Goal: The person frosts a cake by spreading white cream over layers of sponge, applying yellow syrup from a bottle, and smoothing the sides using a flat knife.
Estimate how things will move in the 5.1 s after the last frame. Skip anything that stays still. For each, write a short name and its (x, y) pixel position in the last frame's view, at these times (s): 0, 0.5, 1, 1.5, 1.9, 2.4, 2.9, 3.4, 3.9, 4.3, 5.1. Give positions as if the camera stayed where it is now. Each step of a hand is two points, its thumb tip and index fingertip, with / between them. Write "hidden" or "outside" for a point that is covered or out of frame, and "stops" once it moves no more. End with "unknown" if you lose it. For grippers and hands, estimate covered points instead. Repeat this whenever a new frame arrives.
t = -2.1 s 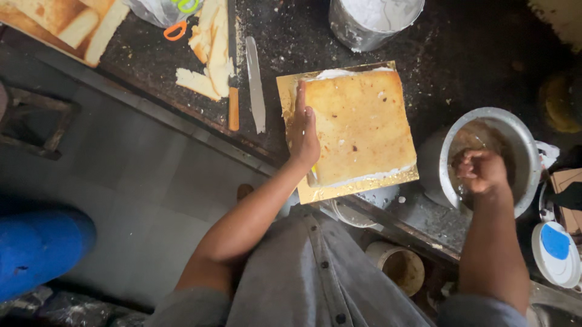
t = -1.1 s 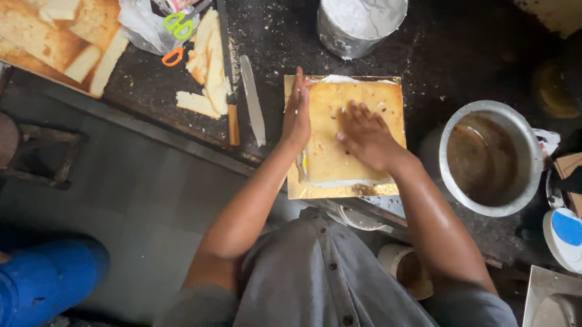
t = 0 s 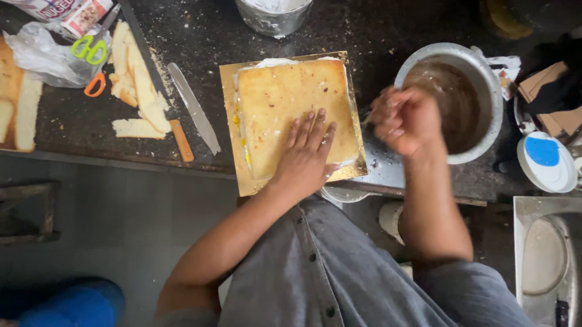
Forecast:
square layered sponge cake on gold board: (294, 120) (294, 120) (294, 120) (294, 120) (294, 120) (280, 104) (277, 90) (290, 94) (287, 102) (304, 87) (335, 78)
flat metal palette knife: (194, 108) (194, 108) (194, 108) (194, 108) (194, 108) (194, 108) (195, 82) (209, 80) (184, 44) (212, 110) (235, 104)
left hand: (339, 168)/(338, 128) (317, 167)/(308, 132) (307, 128)/(290, 93) (296, 92)/(274, 60) (296, 96)/(275, 63) (229, 116)/(211, 107) (237, 115)/(221, 115) (237, 116)/(237, 118) (279, 102)/(262, 88) (269, 138)/(276, 133) (290, 132)/(302, 129)
right hand: (394, 100)/(395, 109) (342, 78)/(341, 88) (308, 71)/(326, 36) (309, 88)/(327, 58) (308, 89)/(326, 54) (312, 102)/(326, 67) (323, 71)/(337, 29) (329, 73)/(341, 32) (241, 42)/outside (300, 98)/(282, 91) (310, 96)/(300, 89)

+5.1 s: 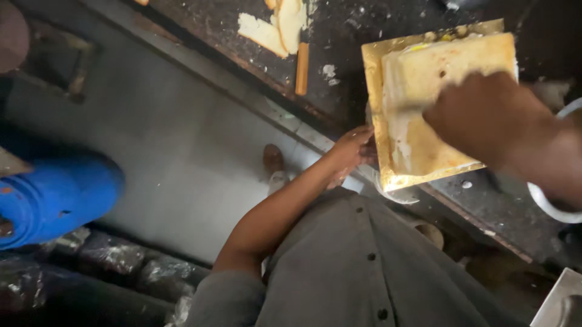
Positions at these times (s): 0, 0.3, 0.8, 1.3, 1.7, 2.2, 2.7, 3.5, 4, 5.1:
square layered sponge cake on gold board: (446, 100) (435, 96) (438, 100) (434, 95) (420, 101) (427, 96) (431, 92) (419, 95) (426, 94) (425, 97)
flat metal palette knife: (427, 107) (416, 135) (426, 130) (452, 116) (454, 105) (443, 115) (445, 129) (451, 118) (442, 119) (428, 48)
left hand: (367, 131)/(378, 132) (360, 126)/(371, 130) (358, 126)/(369, 130) (324, 108)/(357, 115) (328, 107)/(356, 112) (336, 109)/(361, 123) (318, 102)/(352, 111) (320, 107)/(353, 115) (327, 107)/(360, 116) (327, 104)/(357, 111)
right hand: (462, 122)/(449, 108) (459, 145)/(458, 139) (460, 153)/(454, 149) (443, 149)/(435, 141) (454, 127)/(444, 118) (439, 141)/(426, 130) (429, 160)/(431, 154) (439, 145)/(442, 140) (424, 148)/(408, 139) (436, 73)/(435, 71)

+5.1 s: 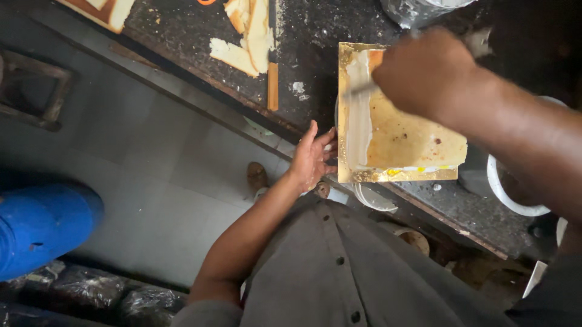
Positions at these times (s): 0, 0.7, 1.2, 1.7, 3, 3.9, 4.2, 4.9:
square layered sponge cake on gold board: (407, 113) (411, 115) (414, 113) (416, 119) (411, 115) (410, 120) (415, 122) (417, 115)
flat metal palette knife: (400, 71) (401, 78) (413, 115) (418, 115) (425, 152) (417, 85) (409, 57) (424, 121)
left hand: (313, 123)/(344, 128) (316, 121)/(343, 128) (311, 114)/(341, 119) (304, 116)/(335, 115) (311, 123)/(337, 123) (314, 126)/(338, 127) (316, 126)/(339, 128) (309, 121)/(340, 126)
right hand: (412, 92)/(412, 90) (412, 81)/(413, 75) (405, 120)/(404, 119) (406, 134)/(397, 127) (422, 170)/(414, 163) (409, 103)/(411, 100) (415, 67)/(418, 68) (419, 135)/(422, 126)

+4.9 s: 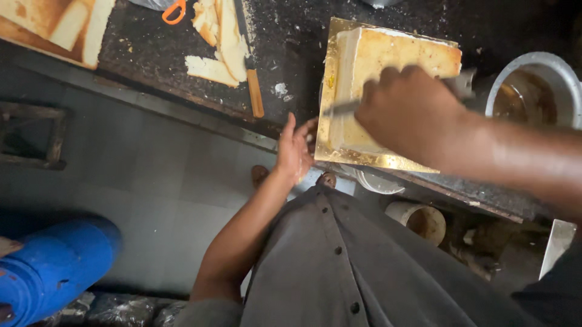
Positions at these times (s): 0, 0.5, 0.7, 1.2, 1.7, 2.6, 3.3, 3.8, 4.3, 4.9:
square layered sponge cake on gold board: (396, 93) (396, 93) (383, 103) (383, 94) (390, 94) (388, 92) (383, 96) (389, 88) stops
flat metal palette knife: (396, 96) (419, 138) (370, 73) (400, 95) (408, 116) (433, 141) (405, 96) (402, 116) (392, 94) (428, 137)
left hand: (288, 113)/(322, 114) (276, 112)/(311, 107) (286, 119)/(321, 118) (293, 120)/(324, 121) (295, 117)/(327, 117) (278, 113)/(305, 106) (302, 117)/(324, 115) (300, 118)/(324, 118) (291, 117)/(318, 119) (266, 101)/(291, 95)
right hand: (392, 111)/(395, 102) (426, 153)/(424, 145) (381, 98)/(384, 90) (395, 123)/(389, 116) (398, 146)/(395, 135) (434, 163)/(432, 159) (413, 130)/(413, 121) (401, 135)/(399, 125) (374, 128)/(383, 117) (423, 158)/(425, 154)

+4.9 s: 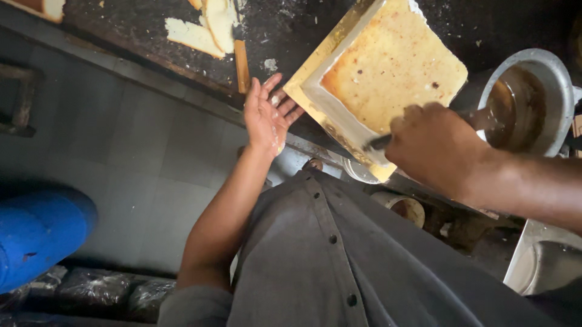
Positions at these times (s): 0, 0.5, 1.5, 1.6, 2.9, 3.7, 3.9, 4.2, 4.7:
square layered sponge cake on gold board: (389, 73) (389, 71) (391, 87) (390, 86) (340, 78) stops
flat metal palette knife: (427, 131) (442, 125) (547, 159) (570, 171) outside (475, 249) (471, 217) (441, 195) (441, 195)
left hand: (255, 82)/(284, 76) (290, 98)/(315, 101) (277, 80)/(307, 84) (280, 80)/(307, 84) outside (388, 223)/(380, 222) (326, 191)/(325, 187) (244, 120)/(270, 124) (170, 60)/(188, 60)
right hand: (421, 153)/(423, 148) (407, 155)/(407, 149) (458, 180)/(456, 179) (476, 189)/(473, 188) outside (417, 213)/(411, 210) (435, 187)/(433, 190) (424, 202)/(430, 205) (318, 109)/(337, 95)

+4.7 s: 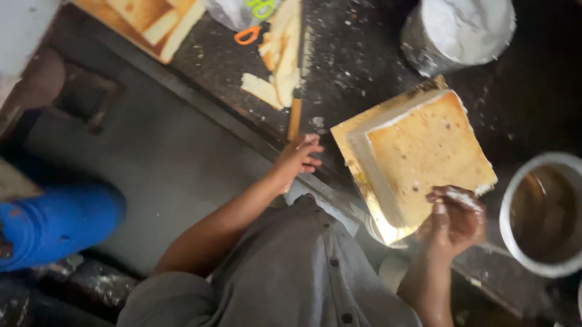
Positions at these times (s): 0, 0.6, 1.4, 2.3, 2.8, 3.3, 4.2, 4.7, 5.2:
green cloth: hidden hidden hidden hidden (310, 126) (310, 126) outside outside (428, 195)
left hand: (313, 143)/(318, 141) (259, 61)/(260, 54) (354, 182)/(367, 182) outside outside/(173, 305) outside outside outside (441, 187)/(436, 192)
right hand: (444, 202)/(463, 196) (318, 112)/(326, 99) (353, 235)/(369, 235) outside (246, 300)/(240, 277) outside outside outside (433, 192)/(457, 211)

